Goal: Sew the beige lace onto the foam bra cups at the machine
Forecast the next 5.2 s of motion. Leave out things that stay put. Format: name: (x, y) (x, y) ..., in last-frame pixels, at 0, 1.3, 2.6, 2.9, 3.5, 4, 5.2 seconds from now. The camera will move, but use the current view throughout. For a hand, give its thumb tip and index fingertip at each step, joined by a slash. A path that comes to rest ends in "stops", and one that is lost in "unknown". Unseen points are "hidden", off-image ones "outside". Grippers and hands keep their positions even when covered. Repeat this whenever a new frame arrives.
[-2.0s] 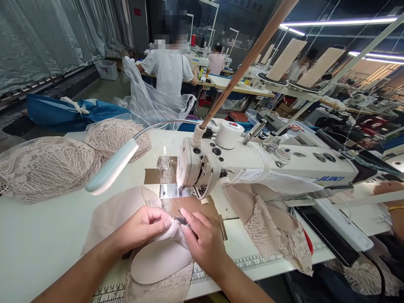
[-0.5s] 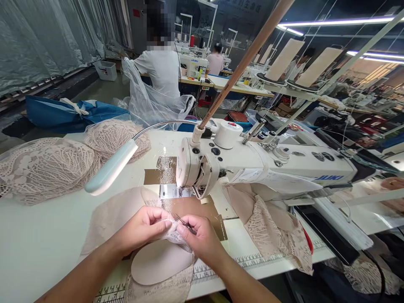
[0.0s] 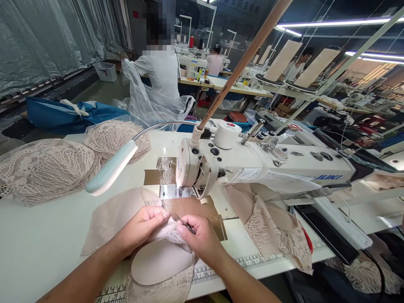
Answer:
black thread snips: (186, 226) (176, 243) (176, 211) (175, 211) (174, 216) (179, 208) (122, 195)
foam bra cup with beige lace: (162, 261) (161, 257) (191, 270) (191, 270) (191, 270) (191, 270) (86, 229)
foam bra cup with beige lace: (116, 215) (133, 217) (141, 247) (138, 249) (140, 249) (139, 248) (57, 247)
left hand: (172, 212)/(164, 230) (141, 197)/(136, 190) (155, 218)/(150, 218) (163, 218)/(160, 219) (164, 215)/(163, 220) (154, 199)/(161, 213) (43, 243)/(64, 226)
right hand: (178, 227)/(180, 234) (184, 242)/(169, 237) (165, 217)/(170, 220) (167, 213)/(162, 210) (168, 220)/(164, 212) (177, 214)/(176, 210) (108, 200)/(106, 193)

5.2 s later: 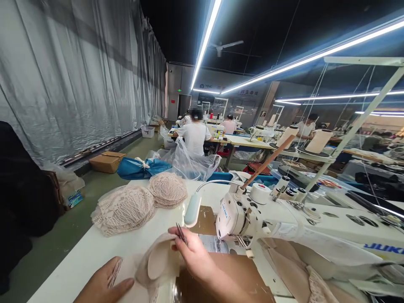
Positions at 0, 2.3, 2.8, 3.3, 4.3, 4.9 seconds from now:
black thread snips: (182, 235) outside outside outside outside outside
foam bra cup with beige lace: (159, 261) outside outside outside outside outside
foam bra cup with beige lace: (131, 278) outside (189, 271) (204, 284) (191, 273) (214, 273)
left hand: (131, 267)/(131, 259) outside outside/(208, 285) outside/(207, 285) (179, 302)/(186, 299) (220, 299)/(218, 272)
right hand: (174, 237)/(169, 232) outside/(302, 300) outside outside outside outside

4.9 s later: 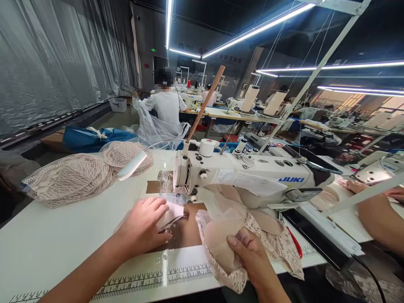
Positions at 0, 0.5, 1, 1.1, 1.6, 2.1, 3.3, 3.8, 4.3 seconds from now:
foam bra cup with beige lace: (224, 244) (230, 247) (163, 253) (153, 253) (162, 275) (165, 289) (173, 230) (184, 242) (178, 260)
foam bra cup with beige lace: (161, 216) (150, 224) (65, 232) stops
left hand: (166, 233)/(168, 216) (161, 232)/(171, 233) (127, 272)/(143, 228) (142, 294)/(163, 247) (141, 288)/(160, 280) (154, 276)/(165, 256) unknown
right hand: (229, 234)/(220, 225) (241, 233)/(233, 226) unknown

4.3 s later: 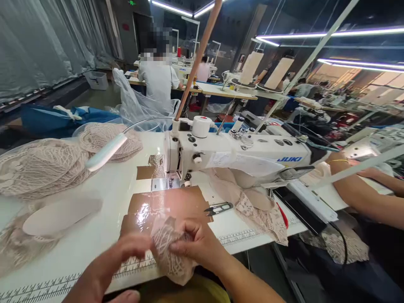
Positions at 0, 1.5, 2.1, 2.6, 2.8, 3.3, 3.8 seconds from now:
foam bra cup with beige lace: (172, 248) (157, 261) (160, 254) (129, 203) (143, 196) (153, 202) (153, 193)
right hand: (171, 248)/(179, 243) (164, 239)/(163, 248) (165, 234)/(169, 238) (190, 203)/(187, 205) (183, 199)/(176, 202) (180, 204)/(174, 206) (179, 196)/(172, 195)

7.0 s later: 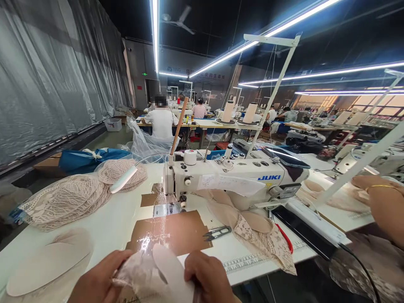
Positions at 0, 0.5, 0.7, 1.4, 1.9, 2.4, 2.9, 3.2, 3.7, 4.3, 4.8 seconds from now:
foam bra cup with beige lace: (155, 274) (167, 297) (166, 294) (165, 269) (161, 272) (162, 301) (162, 290) (162, 284) (101, 227) (151, 218) (151, 220)
left hand: (121, 271)/(131, 254) outside/(158, 245) (149, 300)/(164, 256) (134, 262)/(157, 252) (133, 293)/(132, 289) (162, 280)/(159, 289) (163, 253)/(164, 267) (164, 247)/(162, 262) (108, 209)/(105, 212) (176, 224)/(172, 233) (168, 220)/(174, 221)
right hand: (181, 283)/(181, 284) (164, 283)/(164, 286) (169, 273)/(171, 263) (176, 253)/(174, 261) (176, 257)/(178, 256) (165, 266)/(167, 272) (166, 254)/(168, 262) (167, 247)/(171, 254) (187, 223)/(189, 229) (179, 225)/(172, 227) (178, 222)/(172, 220)

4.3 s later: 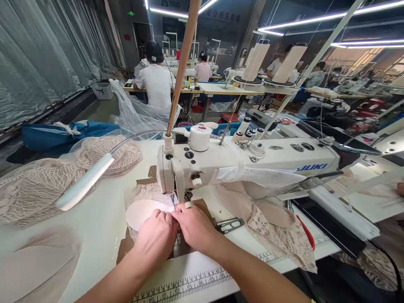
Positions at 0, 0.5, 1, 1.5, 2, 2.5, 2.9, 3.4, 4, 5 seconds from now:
foam bra cup with beige lace: (146, 215) (147, 215) (148, 210) (146, 206) (147, 262) (148, 260) (148, 260) (159, 254) (151, 241) (139, 230)
left hand: (178, 222)/(173, 234) (168, 214)/(176, 215) (167, 209)/(168, 215) (160, 206)/(168, 197) (146, 227)/(159, 219) (158, 215)/(146, 214) (150, 219)/(155, 213) (164, 224)/(172, 209) (153, 219)/(172, 208) (167, 237)/(169, 240)
right hand: (182, 220)/(173, 221) (180, 215)/(173, 212) (183, 217)/(172, 206) (184, 218)/(173, 209) (178, 227)/(169, 226) (180, 225)/(172, 225) (182, 225)/(174, 225) (183, 222)/(176, 216) (182, 218)/(173, 214) (190, 237)/(178, 236)

